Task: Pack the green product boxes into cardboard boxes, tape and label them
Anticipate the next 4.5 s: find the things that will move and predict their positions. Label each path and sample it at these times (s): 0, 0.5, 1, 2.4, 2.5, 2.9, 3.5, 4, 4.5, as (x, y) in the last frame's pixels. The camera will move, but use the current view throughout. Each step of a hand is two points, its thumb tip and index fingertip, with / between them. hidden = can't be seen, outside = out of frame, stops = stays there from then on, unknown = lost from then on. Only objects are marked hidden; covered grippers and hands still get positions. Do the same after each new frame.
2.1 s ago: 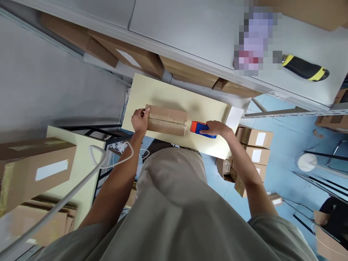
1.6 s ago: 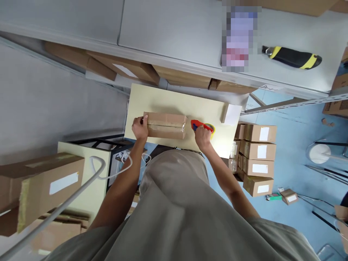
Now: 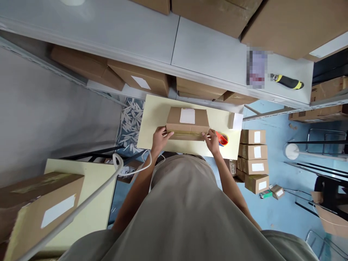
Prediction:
orange and blue tape dispenser: (221, 138) (221, 138) (220, 138) (212, 161) (211, 166) (205, 178) (202, 169) (201, 165) (208, 163)
left hand: (172, 132)/(170, 129) (161, 128)/(162, 130) (179, 127)/(179, 127) (198, 158)/(195, 158) (197, 160)/(196, 159) (192, 164)/(199, 164) (190, 157)/(193, 161) (195, 158)/(192, 157) (187, 153)/(184, 154)
right hand: (203, 131)/(202, 131) (202, 140)/(202, 134) (216, 144)/(218, 140) (213, 167)/(216, 167) (212, 171)/(215, 171) (207, 183)/(209, 181) (204, 175)/(204, 173) (203, 171)/(206, 170) (211, 166)/(215, 167)

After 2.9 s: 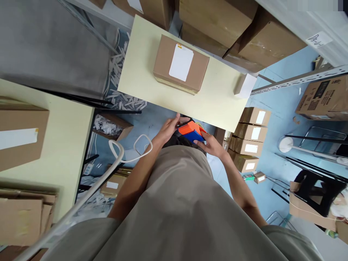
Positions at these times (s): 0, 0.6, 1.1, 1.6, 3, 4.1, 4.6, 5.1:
small cardboard box: (181, 65) (181, 65) (181, 65) (181, 65) (178, 56) (184, 60) (188, 67) (193, 71)
orange and blue tape dispenser: (192, 132) (190, 123) (191, 119) (200, 121) (206, 105) (215, 92) (202, 98) (186, 101)
left hand: (180, 112)/(188, 120) (178, 106)/(183, 116) (185, 111)/(181, 112) (176, 106)/(173, 108) (178, 71)/(161, 65) (175, 74)/(168, 54) (182, 64)/(179, 52) (204, 83)/(203, 57)
right hand: (194, 140)/(197, 141) (192, 132)/(193, 133) (192, 127)/(196, 130) (202, 127)/(207, 130) (201, 111)/(203, 111) (209, 97)/(210, 97) (199, 104)/(196, 102) (179, 105)/(176, 105)

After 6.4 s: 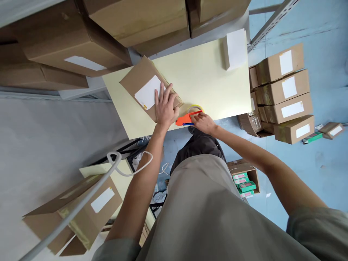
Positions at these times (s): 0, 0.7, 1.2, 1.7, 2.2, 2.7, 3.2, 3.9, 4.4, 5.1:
small cardboard box: (150, 90) (147, 90) (145, 94) (124, 96) (124, 96) (124, 96) (136, 85) (147, 88) (159, 93) (165, 94)
orange and blue tape dispenser: (189, 117) (196, 99) (196, 90) (176, 25) hidden outside outside stops
left hand: (181, 107)/(181, 94) (178, 107)/(178, 94) (178, 106)/(178, 95) (147, 16)/outside unknown
right hand: (192, 123)/(193, 118) (192, 105)/(198, 102) (194, 94)/(197, 95) (169, 32)/(181, 46) outside outside (165, 76)/(174, 59) (174, 89)/(180, 83) (181, 72)/(183, 74) (192, 101)/(191, 94)

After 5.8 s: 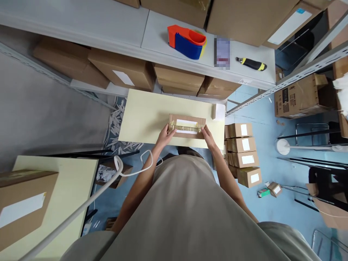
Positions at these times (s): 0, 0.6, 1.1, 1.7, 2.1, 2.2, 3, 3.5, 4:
small cardboard box: (187, 127) (190, 117) (185, 118) (188, 115) stops
white shipping label: hidden hidden hidden (221, 107) (221, 107) (221, 107) (224, 101) (222, 97) (221, 98)
left hand: (177, 129)/(175, 123) (174, 116)/(171, 119) (178, 121)/(172, 122) (213, 116)/(210, 111) (215, 120)/(214, 115) (216, 120)/(215, 116) (218, 116)/(218, 109) (217, 113)/(216, 106) (217, 112)/(217, 107)
right hand: (202, 127)/(201, 121) (212, 120)/(207, 124) (209, 121)/(205, 125) (215, 119)/(214, 110) (216, 115)/(214, 110) (216, 112)/(215, 109) (226, 96)/(225, 96) (223, 89)/(221, 91) unknown

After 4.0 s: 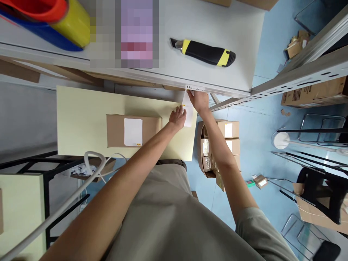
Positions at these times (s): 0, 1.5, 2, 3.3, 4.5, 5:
white shipping label: (187, 100) (163, 143) (67, 161) outside outside (10, 174)
left hand: (182, 120)/(185, 110) (138, 153)/(142, 152) (60, 174)/(71, 174) outside/(4, 191) (22, 188)/(33, 185) unknown

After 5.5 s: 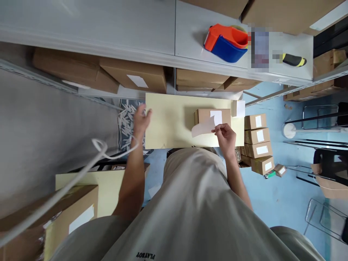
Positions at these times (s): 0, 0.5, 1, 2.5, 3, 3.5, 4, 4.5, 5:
white shipping label: (203, 127) (218, 119) (221, 123) (219, 124) (215, 119) stops
left hand: (155, 106)/(150, 108) (214, 123)/(207, 126) (217, 126)/(210, 127) (214, 124)/(212, 125) (210, 119)/(209, 120) stops
right hand: (216, 126)/(216, 130) (211, 133)/(209, 134) (236, 123)/(231, 126) (224, 122)/(226, 125) (220, 118)/(220, 120) stops

